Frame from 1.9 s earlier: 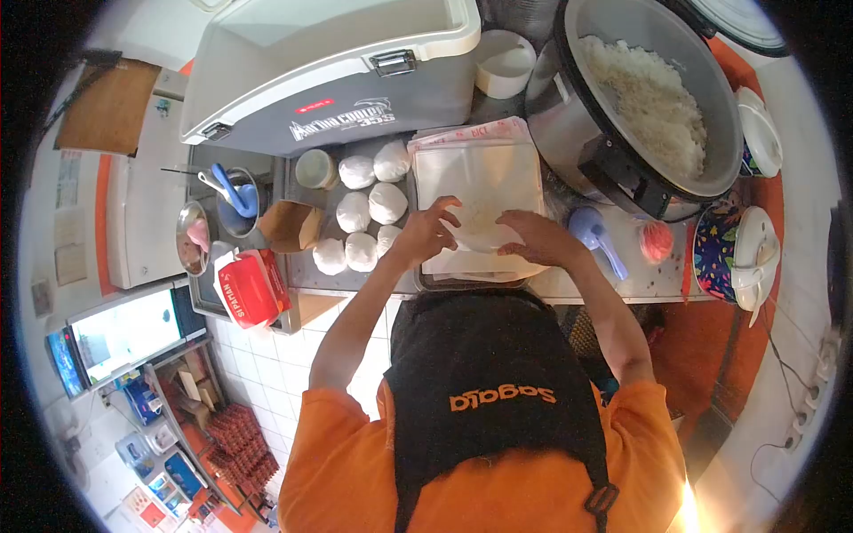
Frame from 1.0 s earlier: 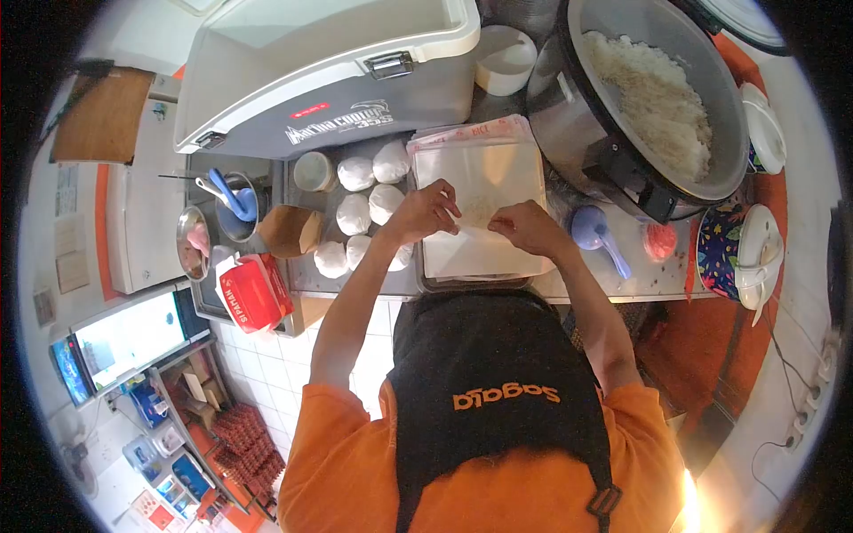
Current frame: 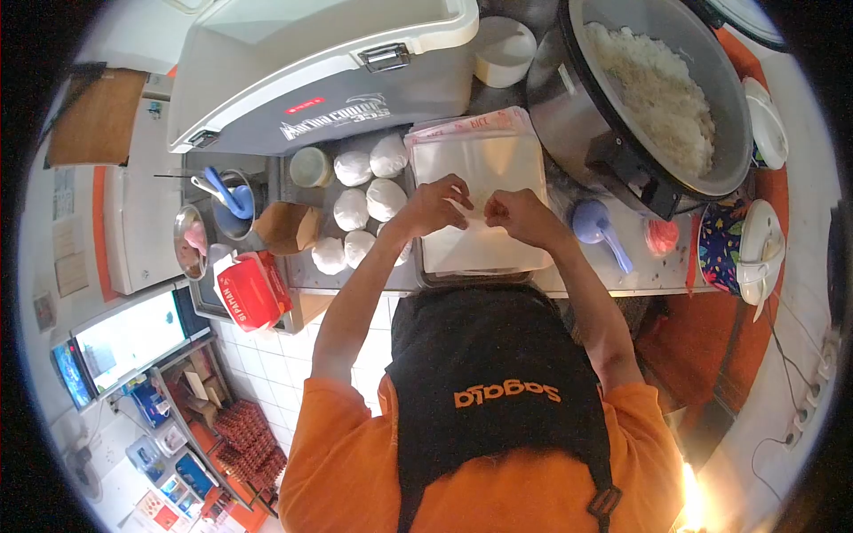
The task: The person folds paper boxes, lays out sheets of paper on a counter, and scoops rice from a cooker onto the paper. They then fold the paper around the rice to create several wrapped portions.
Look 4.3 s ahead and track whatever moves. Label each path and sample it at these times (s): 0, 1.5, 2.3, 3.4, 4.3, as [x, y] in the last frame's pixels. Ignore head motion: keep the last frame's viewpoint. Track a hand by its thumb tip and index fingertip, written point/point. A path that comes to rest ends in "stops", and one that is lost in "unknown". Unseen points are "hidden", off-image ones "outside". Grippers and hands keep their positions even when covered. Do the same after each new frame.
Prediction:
left hand: [465, 223]/[464, 197] [464, 216]/[465, 191] [468, 231]/[482, 215] [476, 215]/[477, 196] [449, 209]/[453, 203]
right hand: [491, 220]/[493, 214] [486, 220]/[485, 209] [517, 197]/[519, 196] [494, 145]/[502, 133] [501, 211]/[502, 204]

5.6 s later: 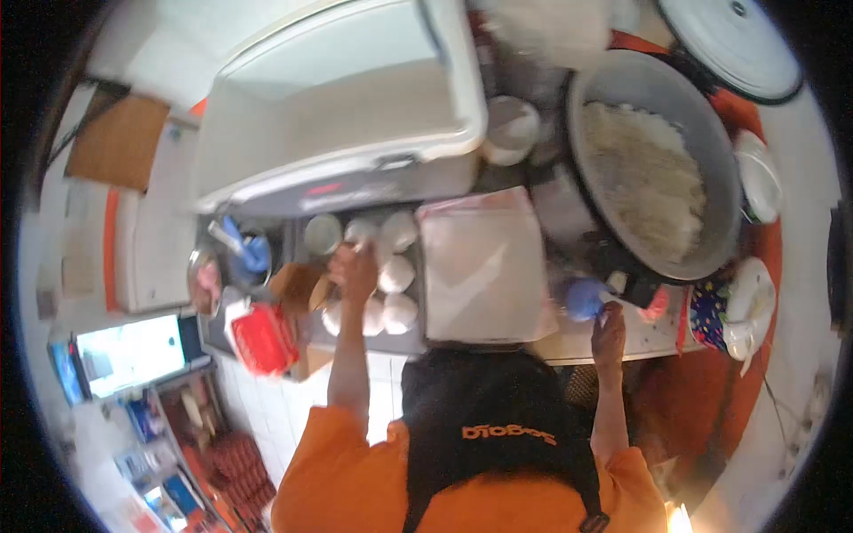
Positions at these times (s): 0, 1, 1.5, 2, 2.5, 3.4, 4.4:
blue plastic rice scoop: [586, 298] [612, 135] [605, 172] [605, 174] [595, 200] [688, 178] [481, 284]
left hand: [369, 243]/[352, 246] [584, 160]/[551, 122] [583, 160]/[554, 121] [584, 160]/[558, 116] [585, 156]/[561, 116] [561, 186]/[540, 145] [474, 324]/[440, 272]
right hand: [594, 320]/[608, 304] [643, 164]/[642, 159] [634, 180]/[632, 177] [635, 190]/[636, 186] [626, 244]/[628, 242] [702, 228]/[694, 258] [490, 296]/[515, 296]

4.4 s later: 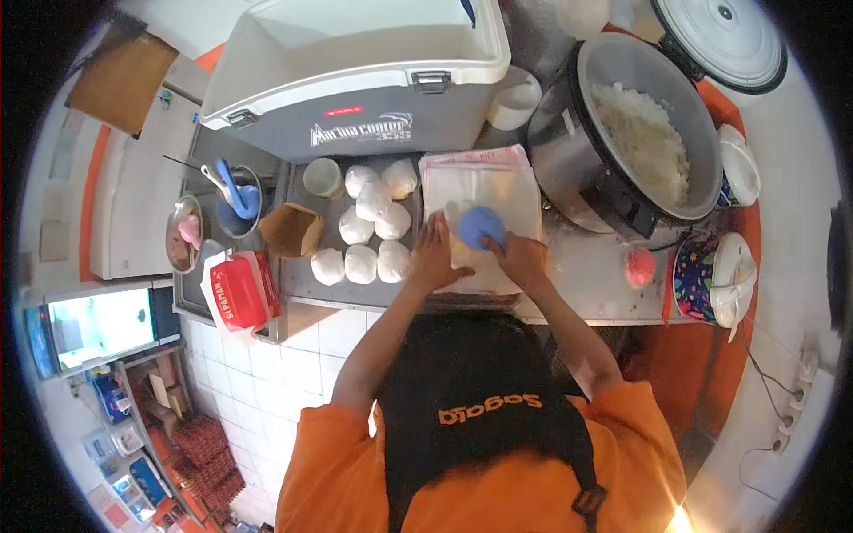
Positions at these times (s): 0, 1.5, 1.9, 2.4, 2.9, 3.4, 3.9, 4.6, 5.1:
blue plastic rice scoop: [482, 229] [580, 257] stops
white paper rice wrapper: [482, 224] [480, 231] [480, 230] [480, 232] [481, 232] [479, 230] [477, 243] [471, 221] [454, 290]
left hand: [471, 274]/[441, 218] [457, 246]/[456, 224] [456, 232]/[456, 224] [451, 223]/[449, 218] [474, 253]/[485, 233] [477, 238]/[481, 218] [445, 252]/[454, 244] [453, 235]/[457, 231] [443, 260]/[458, 264]
right hand: [491, 242]/[513, 247] [503, 252]/[503, 239] [501, 242]/[503, 237] [501, 245]/[506, 236] [523, 250]/[534, 241] [495, 186]/[506, 167] [512, 253]/[506, 244] [493, 233]/[492, 229] [482, 287]/[484, 250]

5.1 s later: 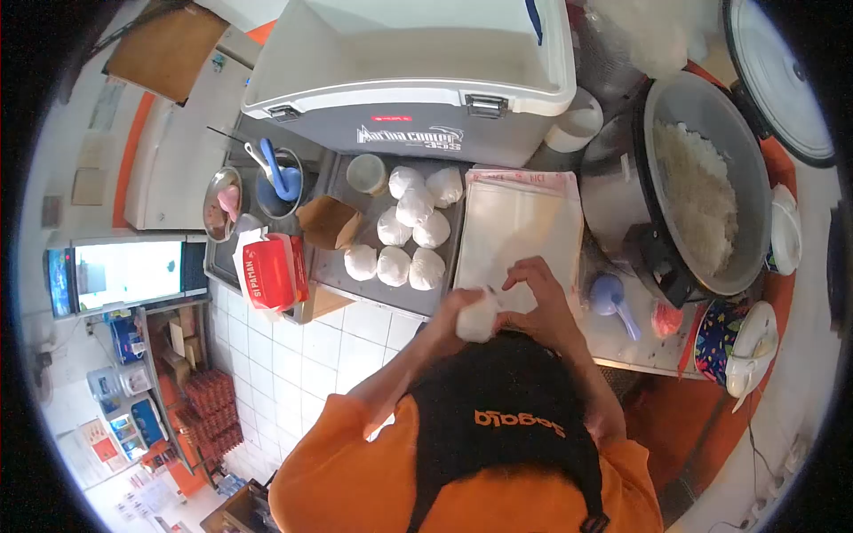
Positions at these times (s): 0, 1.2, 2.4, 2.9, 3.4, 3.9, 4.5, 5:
blue plastic rice scoop: [610, 297] [683, 137] [667, 163] [653, 206] [696, 183] [528, 254] [562, 275] [612, 296]
white paper rice wrapper: [478, 317] [406, 247] stops
white paper rice wrapper: [521, 240] [521, 240] [521, 240] [521, 240] [521, 240] [521, 240] [521, 240] [520, 262]
left hand: [473, 289]/[487, 292] [652, 141]/[636, 99] [654, 142]/[637, 99] [651, 142]/[633, 99] [635, 165]/[623, 119] [504, 293]/[486, 233] [496, 301]/[479, 255] [483, 301]/[496, 284]
right hand: [505, 323]/[514, 289] [702, 165]/[707, 161] [693, 185]/[694, 182] [685, 255]/[690, 256] [716, 223]/[710, 246] [546, 282]/[562, 280] [562, 295]/[579, 303] [561, 304]/[575, 283]

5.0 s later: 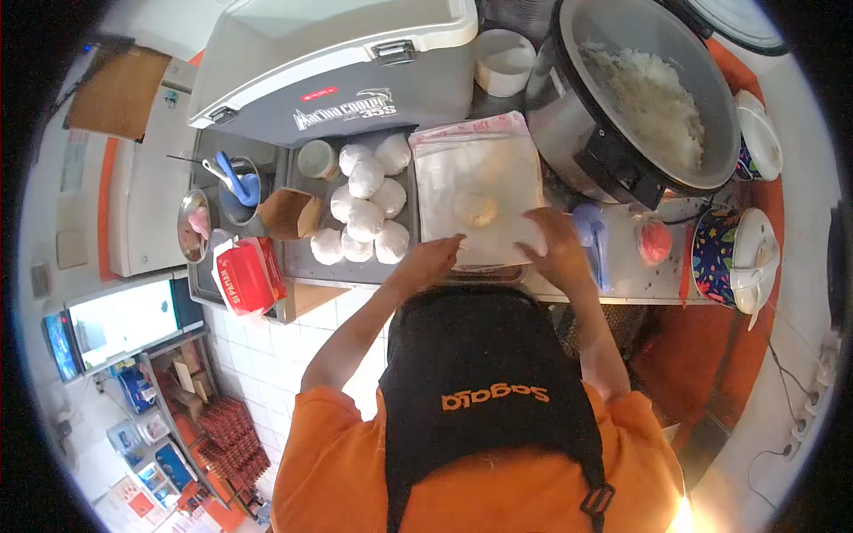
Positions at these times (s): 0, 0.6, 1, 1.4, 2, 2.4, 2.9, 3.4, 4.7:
blue plastic rice scoop: [590, 229] [590, 229] [590, 229] [590, 229] [590, 229] [590, 229] [590, 229] [590, 229] [620, 47]
white paper rice wrapper: [477, 207] [476, 202] [474, 202] [477, 204] [477, 202] [476, 214] [475, 197] [464, 268] [332, 229]
left hand: [451, 256]/[460, 236] [449, 231]/[443, 190] [447, 212]/[446, 202] [466, 231]/[476, 204] [473, 203]/[471, 183] [439, 226]/[450, 218] [451, 203]/[452, 198] [466, 261]/[481, 252] [600, 140]/[561, 71]
right hand: [530, 240]/[539, 214] [499, 216]/[502, 213] [489, 216]/[495, 209] [512, 201]/[520, 193] [493, 164]/[507, 149] [512, 235]/[506, 227] [500, 208]/[504, 199] [473, 279]/[471, 222] [650, 78]/[653, 76]

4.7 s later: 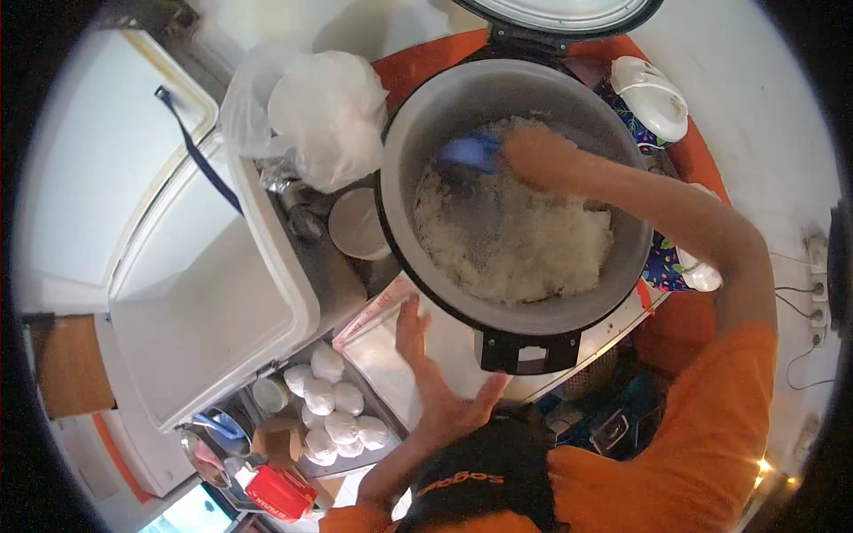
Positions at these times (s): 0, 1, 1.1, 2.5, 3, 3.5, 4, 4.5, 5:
blue plastic rice scoop: [471, 152] [493, 277] [497, 281] [438, 376] [522, 357] stops
white paper rice wrapper: [429, 357] [429, 357] [429, 357] [429, 357] [422, 376] [423, 385] [423, 380] [424, 379] [431, 386]
left hand: [489, 367]/[416, 319] [437, 268]/[365, 248] [436, 270]/[366, 247] [437, 419]/[400, 396] [431, 429]/[429, 414] [411, 420]/[397, 400] [432, 413]/[427, 396] [432, 399]/[426, 382] [406, 408]/[408, 397]
right hand: [519, 169]/[520, 160] [544, 282]/[545, 274] [545, 289]/[553, 282] [452, 390]/[474, 380] [487, 407]/[489, 386] [460, 412]/[456, 399] [436, 368]/[441, 356] [451, 370]/[455, 356] [464, 384]/[456, 379]

